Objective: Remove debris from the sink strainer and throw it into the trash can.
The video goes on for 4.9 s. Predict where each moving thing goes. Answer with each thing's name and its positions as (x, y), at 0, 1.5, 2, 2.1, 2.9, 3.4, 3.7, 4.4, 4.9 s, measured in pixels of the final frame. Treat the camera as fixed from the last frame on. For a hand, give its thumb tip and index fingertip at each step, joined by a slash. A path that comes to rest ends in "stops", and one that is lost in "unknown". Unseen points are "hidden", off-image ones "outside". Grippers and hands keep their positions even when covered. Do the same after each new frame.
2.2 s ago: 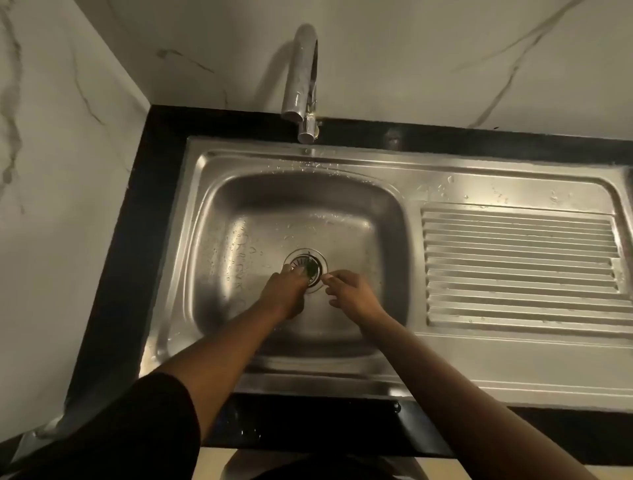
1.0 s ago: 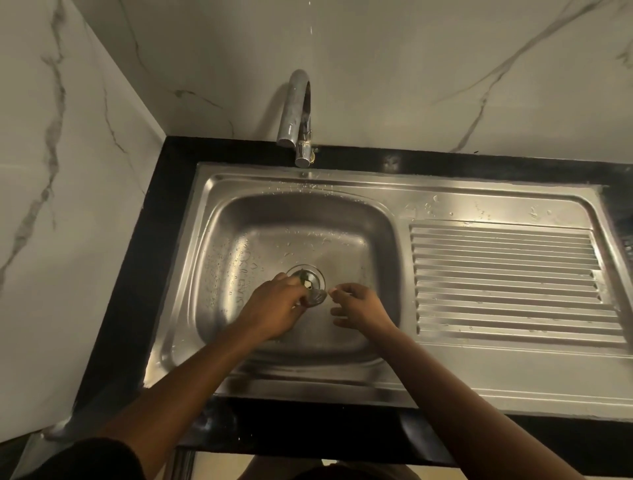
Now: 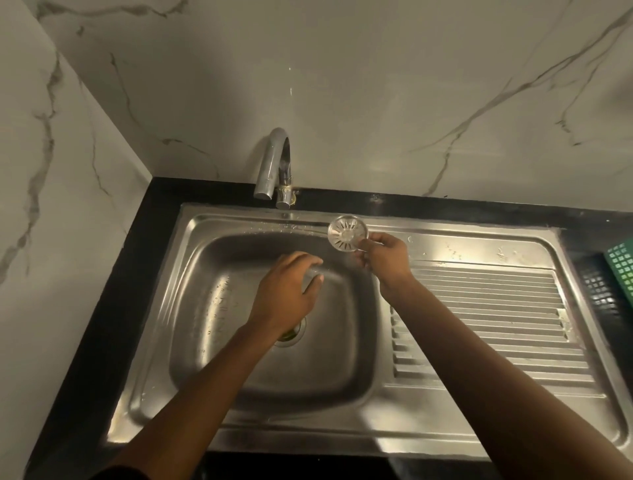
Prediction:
round metal sink strainer: (347, 233) (351, 204) stops
green leafy food scraps: (289, 335) (289, 335) (289, 335) (289, 335) (270, 323) (271, 326) (271, 320) (249, 359) outside
left hand: (318, 275)/(319, 261) (273, 280)/(277, 273) (258, 313)/(261, 305) (254, 318)/(258, 309) (251, 327)/(256, 319) (251, 331)/(256, 324) (250, 331)/(256, 324) (262, 342)/(269, 323) (211, 456)/(214, 440)
right hand: (357, 244)/(359, 242) (334, 254)/(334, 250) (283, 329)/(279, 311) (282, 338)/(279, 316) (287, 349)/(278, 322) (285, 343)/(278, 336) (283, 331)/(281, 323) (273, 347)/(273, 342) (222, 451)/(216, 425)

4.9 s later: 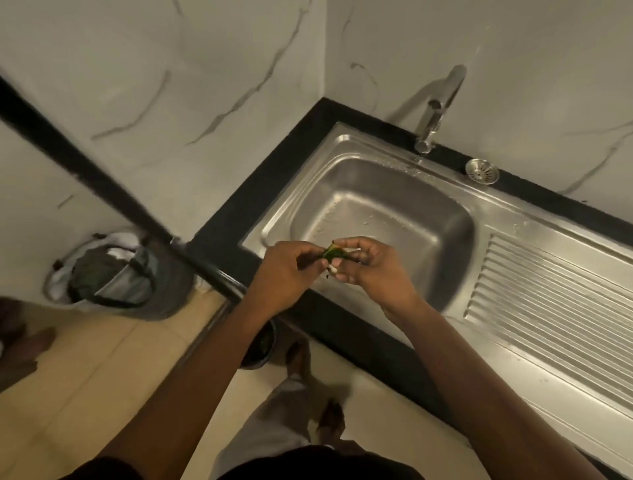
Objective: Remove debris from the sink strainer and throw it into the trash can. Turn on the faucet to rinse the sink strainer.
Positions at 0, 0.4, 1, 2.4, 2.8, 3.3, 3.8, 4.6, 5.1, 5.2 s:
green leafy food scraps: (334, 254) (247, 310) (221, 335) hidden hidden hidden hidden hidden hidden hidden
left hand: (325, 264)/(330, 256) (231, 321)/(235, 314) (193, 356)/(196, 349) (226, 312)/(234, 301) (294, 299)/(300, 288) (393, 283)/(399, 278) (420, 262)/(427, 257) (401, 177)/(407, 175) (430, 143)/(425, 136) (434, 139)/(427, 135)
right hand: (335, 263)/(335, 249) (241, 319)/(237, 312) (218, 341)/(216, 336) (258, 312)/(255, 301) (322, 303)/(318, 293) (421, 289)/(419, 279) (448, 270)/(448, 259) (434, 201)/(433, 192) (444, 196)/(442, 190) (444, 198)/(444, 191)

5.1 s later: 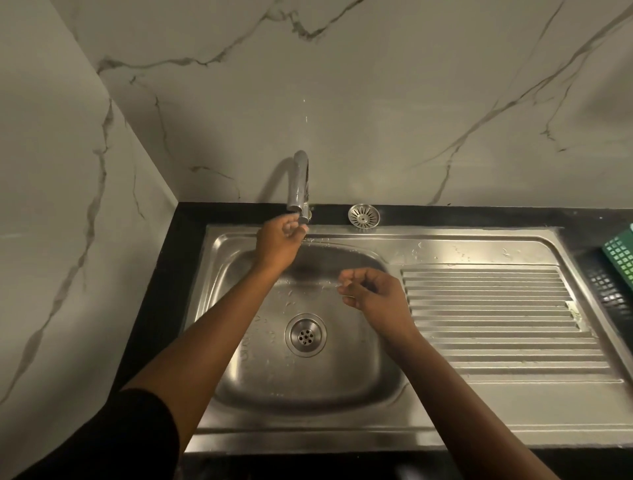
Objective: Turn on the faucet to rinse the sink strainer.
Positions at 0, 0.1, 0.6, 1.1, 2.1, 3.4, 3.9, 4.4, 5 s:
round metal sink strainer: (364, 216) (364, 216) (364, 216) (364, 216) (355, 219) (289, 251) (291, 252) (317, 246) (288, 251)
left hand: (307, 227)/(299, 218) (308, 220)/(300, 214) (297, 209)/(297, 215) (287, 230)/(287, 227) (282, 279)/(284, 273) (276, 258)/(272, 254) (280, 263)/(284, 263) (298, 251)/(306, 251) (264, 256)/(282, 260)
right hand: (346, 282)/(342, 277) (347, 283)/(344, 278) (346, 286)/(342, 282) (359, 252)/(358, 251) (358, 233)/(365, 233) (305, 263)/(302, 261) (306, 242)/(302, 242) (334, 238)/(331, 237) (305, 243)/(300, 242)

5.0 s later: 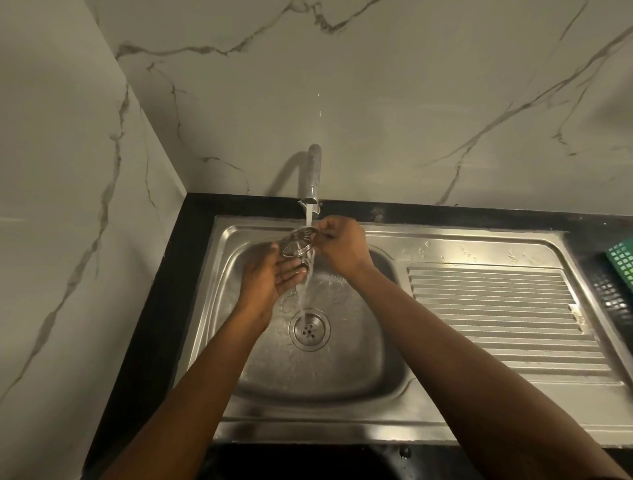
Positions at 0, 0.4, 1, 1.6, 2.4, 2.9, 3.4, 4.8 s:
round metal sink strainer: (299, 243) (310, 247) (297, 243) (320, 242) (301, 257) (327, 269) (330, 270) (308, 324)
left hand: (276, 247)/(293, 253) (298, 249)/(297, 237) (283, 248)/(289, 244) (302, 244)/(305, 242) (290, 268)/(282, 244) (293, 228)/(291, 205) (299, 230)/(315, 214) (293, 333)/(298, 327)
right hand: (316, 236)/(312, 236) (332, 251)/(322, 233) (305, 238)/(303, 230) (335, 232)/(329, 233) (315, 256)/(307, 245) (341, 274)/(338, 268) (346, 275)/(342, 270) (322, 334)/(320, 324)

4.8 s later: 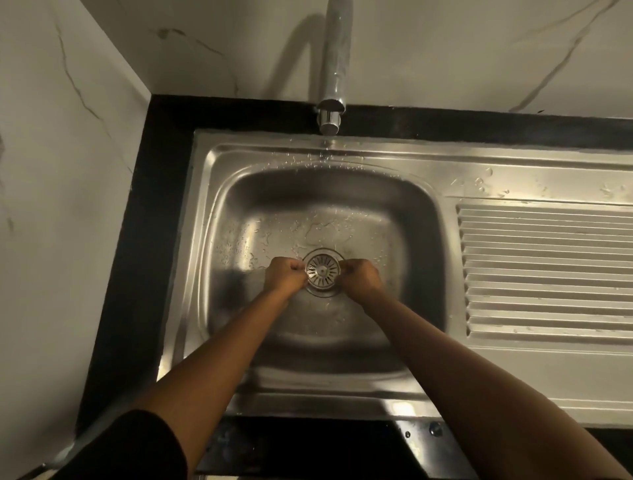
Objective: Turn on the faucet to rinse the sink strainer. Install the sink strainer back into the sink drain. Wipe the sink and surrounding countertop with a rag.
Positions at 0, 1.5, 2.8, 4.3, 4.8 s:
round metal sink strainer: (322, 270) (336, 279) stops
left hand: (304, 280)/(310, 273) (363, 273)/(370, 256) outside outside outside
right hand: (339, 281)/(336, 269) (388, 286)/(379, 279) outside outside outside

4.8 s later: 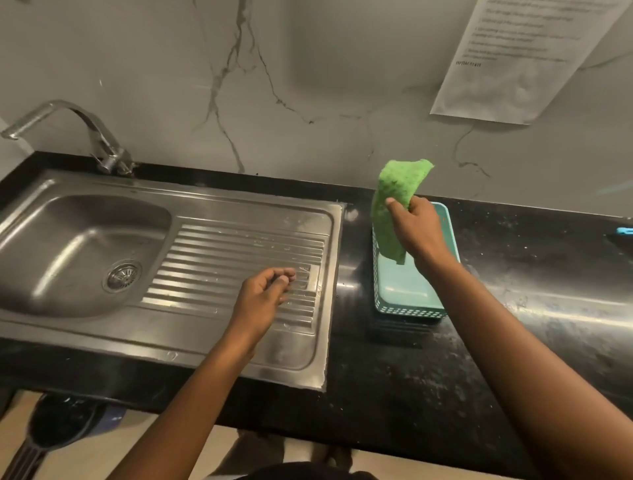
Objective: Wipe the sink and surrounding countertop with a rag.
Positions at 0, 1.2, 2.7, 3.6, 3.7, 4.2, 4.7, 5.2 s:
green rag: (397, 203) (307, 298) (165, 306) (138, 297) (127, 294) (216, 305) (144, 291) (146, 321)
left hand: (283, 276)/(295, 270) (226, 285)/(239, 282) (156, 264)/(166, 263) (121, 264)/(130, 263) (118, 260)/(127, 259) (125, 257)/(137, 256) (114, 256)/(124, 256) (117, 257)/(128, 257)
right hand: (392, 203)/(385, 213) (307, 322)/(311, 295) (161, 334)/(166, 300) (134, 325)/(158, 294) (117, 322)/(141, 292) (239, 326)/(249, 303) (144, 316)/(167, 291) (171, 358)/(184, 325)

